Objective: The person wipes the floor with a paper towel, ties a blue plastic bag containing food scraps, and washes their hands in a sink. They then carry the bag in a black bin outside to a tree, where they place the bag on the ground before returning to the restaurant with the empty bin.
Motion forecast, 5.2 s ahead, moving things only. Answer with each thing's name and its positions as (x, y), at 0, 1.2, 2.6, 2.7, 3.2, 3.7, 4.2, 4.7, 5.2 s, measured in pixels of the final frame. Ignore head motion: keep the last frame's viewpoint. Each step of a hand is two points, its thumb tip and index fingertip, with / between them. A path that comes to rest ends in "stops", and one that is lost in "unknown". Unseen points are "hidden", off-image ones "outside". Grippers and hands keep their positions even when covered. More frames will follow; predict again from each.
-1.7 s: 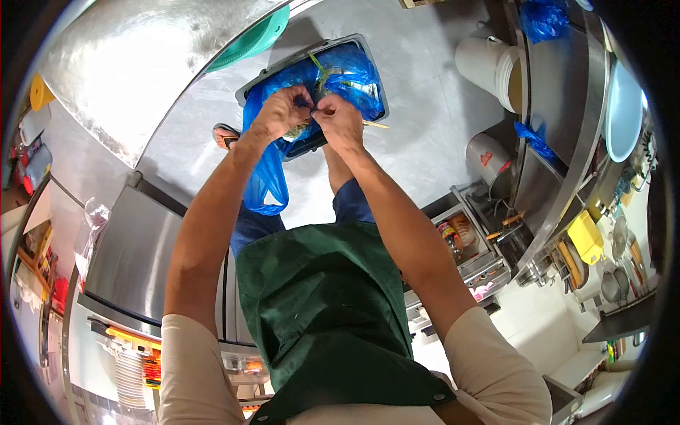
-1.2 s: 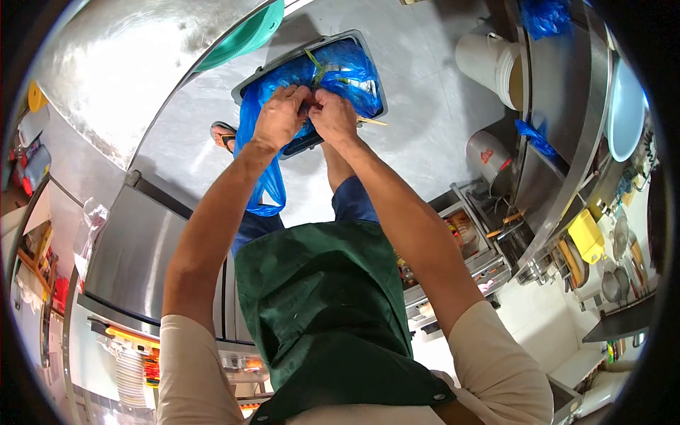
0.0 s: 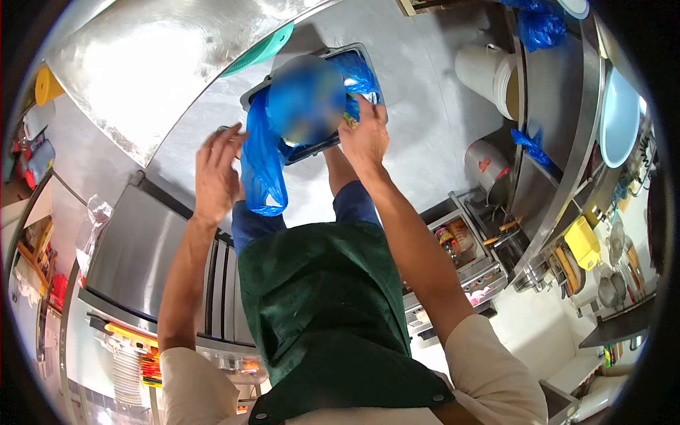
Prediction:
left hand: (239, 163)/(248, 135) (292, 199)/(294, 199) (234, 185)/(247, 188) (238, 186)/(250, 188) (298, 167)/(309, 175) (334, 140)/(332, 128) (362, 146)/(366, 140) (328, 132)/(328, 123) (328, 134)/(329, 110)
right hand: (341, 116)/(359, 98) (340, 124)/(345, 109) (416, 146)/(419, 143) (411, 155)/(412, 152) (340, 117)/(345, 121) (345, 147)/(345, 141) (360, 141)/(356, 146) (366, 129)/(365, 135) (330, 126)/(330, 118)

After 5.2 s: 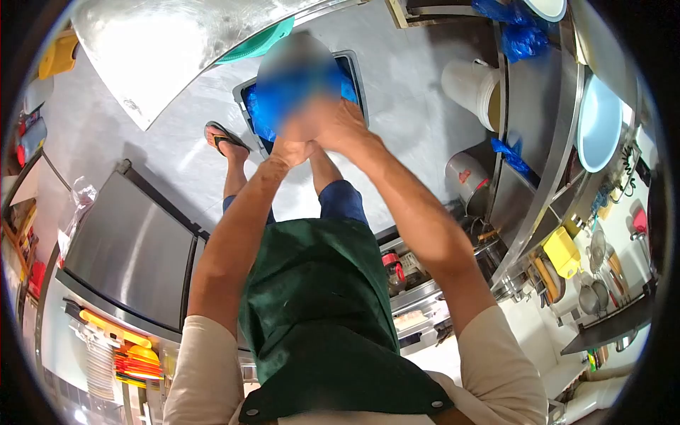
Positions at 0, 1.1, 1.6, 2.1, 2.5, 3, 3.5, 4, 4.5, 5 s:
left hand: (314, 128)/(317, 106) (308, 124)/(314, 115) (313, 121)/(313, 111) (289, 123)/(285, 124) (285, 118)/(281, 120) (305, 119)/(306, 126) (310, 104)/(310, 111) (306, 103)/(307, 95) (316, 104)/(315, 85) (323, 97)/(322, 90)
right hand: (317, 119)/(317, 112) (322, 115)/(325, 104) (329, 115)/(327, 105) (351, 90)/(360, 91) (366, 92)/(368, 93) (340, 116)/(340, 124) (344, 102)/(343, 114) (332, 102)/(327, 101) (341, 100)/(332, 97) (327, 108)/(330, 101)

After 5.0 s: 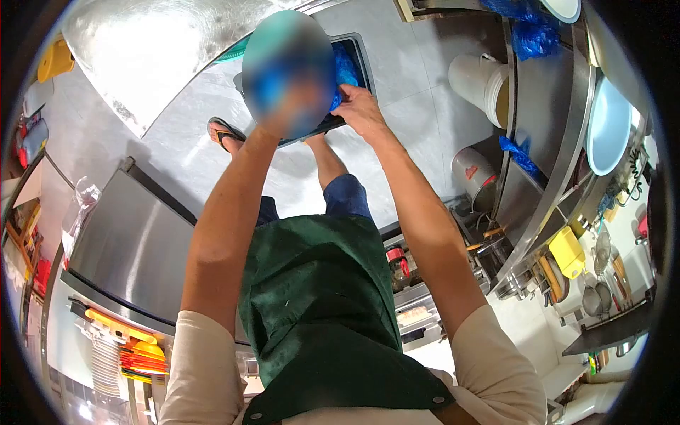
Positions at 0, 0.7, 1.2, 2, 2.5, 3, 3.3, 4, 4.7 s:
white tap handle with red dot: hidden hidden hidden (587, 229) (587, 229) (597, 239) (593, 234) stops
left hand: (327, 95)/(326, 87) (313, 102)/(316, 101) (282, 131)/(295, 123) (255, 257)/(232, 233) (347, 251)/(335, 229) (547, 248)/(548, 232) (582, 238)/(584, 231) (561, 191)/(558, 192) (568, 193)/(567, 191)
right hand: (332, 106)/(335, 98) (352, 94)/(346, 88) (346, 95)/(344, 96) (463, 221)/(458, 219) (524, 256)/(519, 255) (595, 247)/(592, 245) (568, 221)/(564, 219) (566, 193)/(565, 188) (564, 189)/(563, 185)

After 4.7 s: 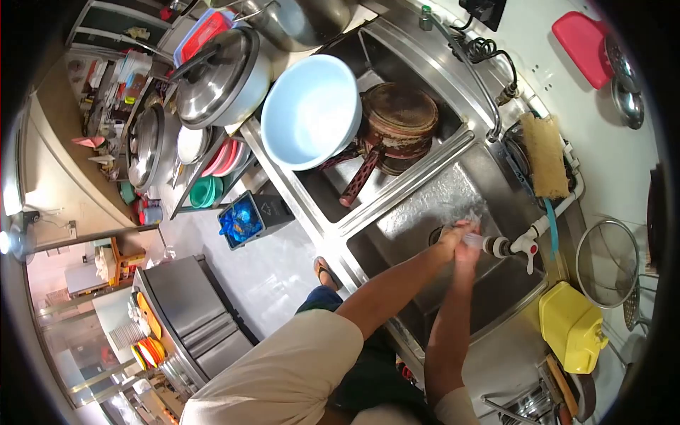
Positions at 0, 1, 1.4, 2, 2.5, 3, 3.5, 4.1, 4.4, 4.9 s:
left hand: (469, 224)/(472, 224) (456, 257)/(455, 256) (467, 293)/(474, 285) (400, 323)/(404, 312) (414, 303)/(415, 295) (380, 331)/(402, 313) (302, 338)/(316, 332) (226, 330)/(225, 327) (248, 340)/(249, 339) (218, 272)/(217, 270)
right hand: (475, 225)/(470, 222) (515, 264)/(514, 267) (510, 281)/(506, 273) (480, 298)/(475, 299) (518, 253)/(510, 253) (453, 323)/(461, 309) (408, 390)/(409, 357) (250, 257)/(252, 255) (218, 226)/(220, 224) (221, 221)/(224, 216)

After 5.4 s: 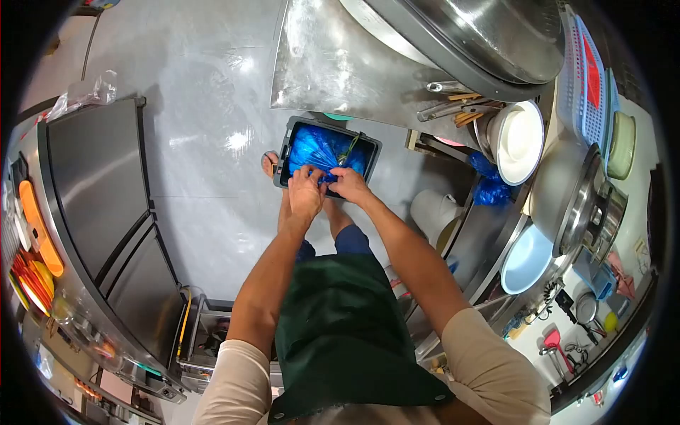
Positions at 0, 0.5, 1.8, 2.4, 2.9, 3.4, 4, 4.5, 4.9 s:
blue plastic bag of food scraps: (325, 157) (325, 159) (325, 163) (330, 172) (330, 185) (321, 201) (351, 257) (348, 244) (315, 203)
left hand: (322, 186)/(323, 175) (279, 208)/(277, 196) (230, 268)/(225, 260) (251, 226)/(250, 217) (255, 214)/(253, 207) (223, 247)/(222, 240) (239, 283)/(238, 278) (252, 225)/(251, 219) (268, 198)/(264, 192)
right hand: (327, 185)/(332, 173) (337, 193)/(344, 184) (345, 198)/(352, 199) (362, 228)/(370, 229) (386, 268)/(394, 264) (405, 328)/(416, 324) (460, 383)/(462, 391) (448, 357)/(455, 372) (415, 314)/(418, 330)

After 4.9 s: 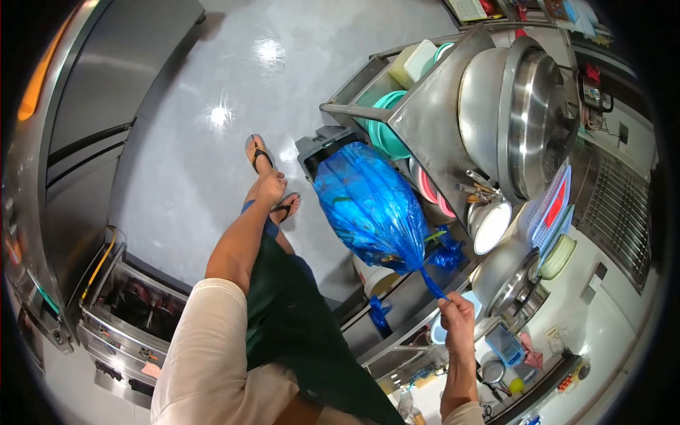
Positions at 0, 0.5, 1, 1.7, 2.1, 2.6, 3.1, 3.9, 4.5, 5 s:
blue plastic bag of food scraps: (371, 207) (359, 178) (356, 171) outside hidden hidden hidden hidden hidden hidden
black rectangular bin: (333, 157) (332, 151) (329, 149) (236, 99) outside hidden hidden hidden hidden hidden
left hand: (284, 182)/(280, 175) (306, 165)/(302, 152) (301, 162)/(296, 164) (181, 141)/(187, 136) outside unknown
right hand: (442, 301)/(443, 313) (416, 266)/(417, 275) (404, 254)/(404, 262) (508, 22)/(521, 82) unknown

